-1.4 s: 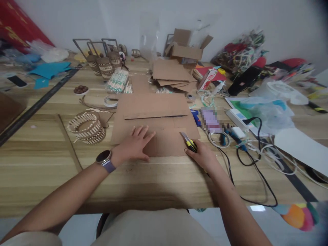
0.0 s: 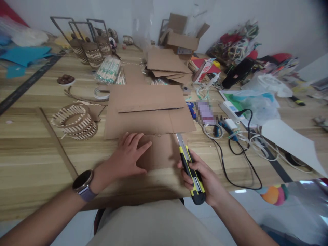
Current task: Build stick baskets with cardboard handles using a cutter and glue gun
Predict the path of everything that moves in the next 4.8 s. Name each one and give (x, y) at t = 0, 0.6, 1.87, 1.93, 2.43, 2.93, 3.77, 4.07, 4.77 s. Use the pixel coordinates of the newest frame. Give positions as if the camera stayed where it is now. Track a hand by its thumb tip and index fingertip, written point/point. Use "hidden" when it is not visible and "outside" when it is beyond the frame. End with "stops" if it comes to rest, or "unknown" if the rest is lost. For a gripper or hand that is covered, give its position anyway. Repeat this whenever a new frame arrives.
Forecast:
yellow and black utility knife: (190, 171) (184, 174) (165, 169) (165, 169) (163, 169) (189, 158) (193, 162) stops
left hand: (144, 171)/(149, 143) (139, 177)/(144, 149) (159, 155)/(163, 142) (159, 156)/(162, 142) (159, 156)/(162, 142) (157, 154)/(162, 142) (159, 157)/(163, 143) unknown
right hand: (187, 165)/(181, 152) (182, 173)/(174, 162) (160, 170)/(158, 167) (160, 170)/(158, 166) (161, 168)/(158, 163) (157, 169)/(156, 167) (162, 170)/(156, 166) (165, 167)/(158, 165) (169, 164)/(162, 165)

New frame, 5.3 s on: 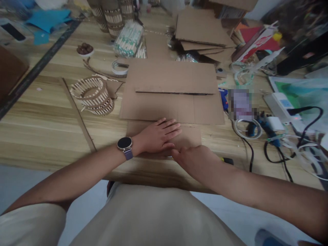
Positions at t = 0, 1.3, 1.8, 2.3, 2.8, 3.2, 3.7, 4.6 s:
yellow and black utility knife: (221, 160) (207, 160) (214, 162) (220, 162) (225, 162) (232, 164) (234, 165) (188, 161)
right hand: (188, 157)/(177, 156) (197, 157)/(185, 158) (202, 159)/(188, 156) (210, 159)/(191, 155) (214, 158)/(196, 154) (223, 159)/(203, 154) (229, 161)/(214, 160) (180, 159)/(182, 155)

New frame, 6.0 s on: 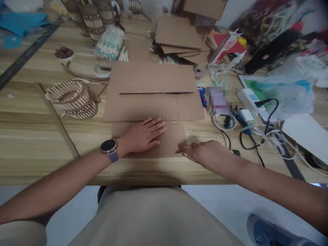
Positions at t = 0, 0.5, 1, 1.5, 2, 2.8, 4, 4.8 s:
yellow and black utility knife: (208, 154) (215, 156) (215, 157) (203, 176) (203, 179) (198, 170) (169, 138) (165, 137)
small rectangular cardboard piece with printed back: (149, 139) (149, 139) (149, 139) (147, 143) (149, 159) (158, 133) (153, 149) (152, 151)
left hand: (160, 142)/(165, 128) (160, 142)/(165, 129) (160, 143)/(162, 128) (163, 150)/(156, 132) (166, 149)/(159, 134) (144, 106)/(142, 111) (156, 122)/(155, 108) (158, 125)/(156, 110)
right hand: (192, 151)/(183, 147) (204, 153)/(199, 153) (204, 154)/(204, 155) (184, 166)/(182, 147) (186, 164)/(187, 150) (182, 155)/(185, 140) (166, 139)/(166, 136) (166, 137)/(161, 131)

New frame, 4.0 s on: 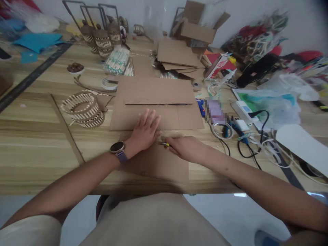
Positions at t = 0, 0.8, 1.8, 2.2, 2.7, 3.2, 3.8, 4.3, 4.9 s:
yellow and black utility knife: (172, 146) (167, 145) (165, 144) (165, 144) (169, 145) (174, 147) (182, 149) (188, 151) (209, 157)
right hand: (169, 147)/(169, 145) (168, 145)/(163, 140) (170, 143)/(162, 141) (175, 143)/(165, 144) (178, 144)/(169, 146) (183, 145)/(173, 145) (192, 149)/(181, 146) (200, 150)/(185, 146) (206, 156)/(206, 156)

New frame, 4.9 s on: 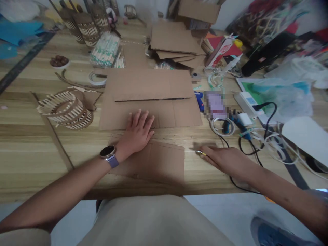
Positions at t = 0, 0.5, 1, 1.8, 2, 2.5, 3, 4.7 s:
yellow and black utility knife: (207, 155) (153, 144) (144, 143) (171, 149) (180, 151) (205, 154) (141, 137) (132, 140)
left hand: (152, 131)/(153, 118) (137, 118)/(139, 108) (136, 118)/(139, 110) (136, 119)/(138, 111) (136, 118)/(138, 111) (134, 118)/(137, 111) (129, 156)/(125, 145) (129, 168)/(125, 146)
right hand: (203, 154)/(203, 155) (153, 145)/(156, 142) (151, 142)/(152, 143) (177, 146)/(174, 145) (186, 148)/(182, 146) (201, 151)/(200, 151) (142, 140)/(146, 137) (149, 139)/(144, 142)

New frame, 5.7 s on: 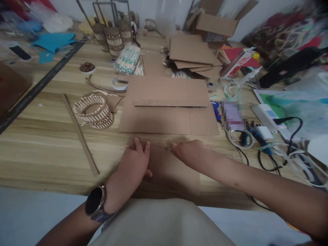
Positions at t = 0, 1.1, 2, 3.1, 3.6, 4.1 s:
yellow and black utility knife: (172, 150) (210, 162) (224, 157) stops
small rectangular cardboard piece with printed back: (164, 166) (164, 166) (162, 172) (159, 160) stops
left hand: (145, 172)/(146, 142) (144, 169)/(146, 143) (145, 158)/(142, 153) (138, 177)/(141, 175) (136, 165)/(144, 163) (164, 190)/(175, 172)
right hand: (183, 148)/(172, 149) (220, 161)/(216, 163) (186, 160)/(184, 157) (185, 180)/(183, 177) (183, 168)/(177, 164) (181, 168)/(176, 154)

